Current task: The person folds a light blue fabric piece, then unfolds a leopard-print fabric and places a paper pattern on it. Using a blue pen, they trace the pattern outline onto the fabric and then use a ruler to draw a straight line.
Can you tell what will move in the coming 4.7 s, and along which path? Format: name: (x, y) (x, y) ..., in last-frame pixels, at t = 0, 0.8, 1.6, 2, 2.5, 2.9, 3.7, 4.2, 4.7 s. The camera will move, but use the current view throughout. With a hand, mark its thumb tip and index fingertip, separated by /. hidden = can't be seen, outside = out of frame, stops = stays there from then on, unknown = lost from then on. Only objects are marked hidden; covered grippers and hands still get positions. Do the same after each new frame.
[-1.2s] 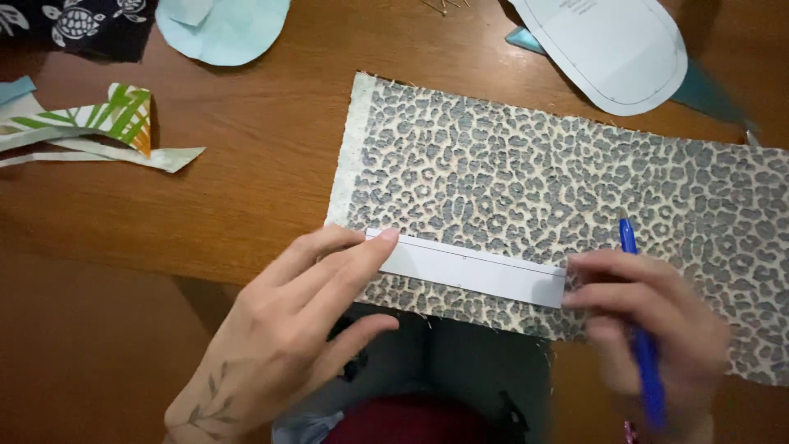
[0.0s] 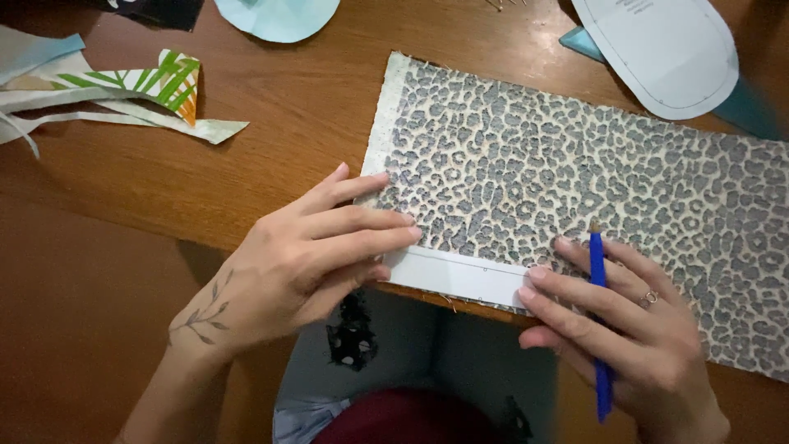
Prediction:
white rectangular paper pattern strip: (446, 274) (446, 272) (445, 275) (448, 275) (471, 277) (472, 278) (471, 280) (480, 282) (486, 285)
blue pen: (600, 323) (601, 326) (599, 326) (601, 327) (627, 329) (627, 331) (628, 332) (703, 349) (754, 327)
left hand: (386, 269)/(411, 239) (410, 267)/(406, 247) (407, 271)/(403, 251) (406, 271)/(406, 249) (405, 271)/(405, 252) (405, 270)/(406, 249) (456, 329)/(480, 292) (559, 380)/(567, 310) (573, 339)/(584, 307)
right hand: (526, 335)/(523, 292) (525, 342)/(523, 295) (525, 337)/(523, 296) (528, 342)/(529, 293) (545, 341)/(558, 294) (546, 341)/(557, 296) (547, 342)/(559, 297) (673, 362)/(612, 315) (667, 304)/(657, 301)

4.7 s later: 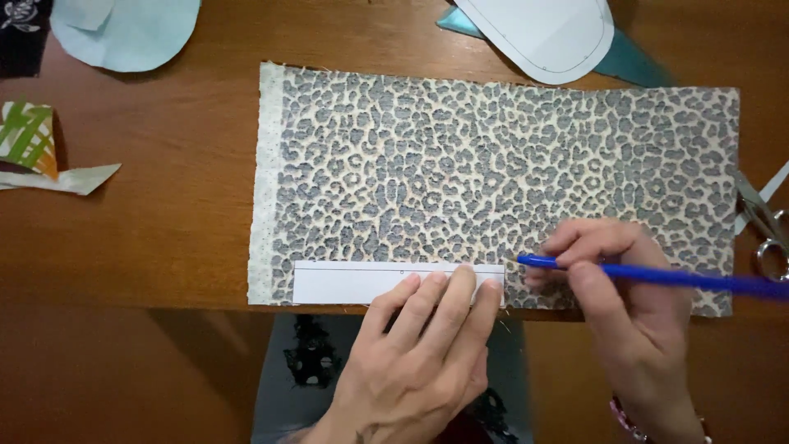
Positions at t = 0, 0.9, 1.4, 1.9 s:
blue pen: (647, 275) (647, 301) (649, 302) (651, 309)
right hand: (572, 268)/(564, 266) (536, 290)/(540, 293) (535, 298)/(540, 306) (542, 309)/(543, 315)

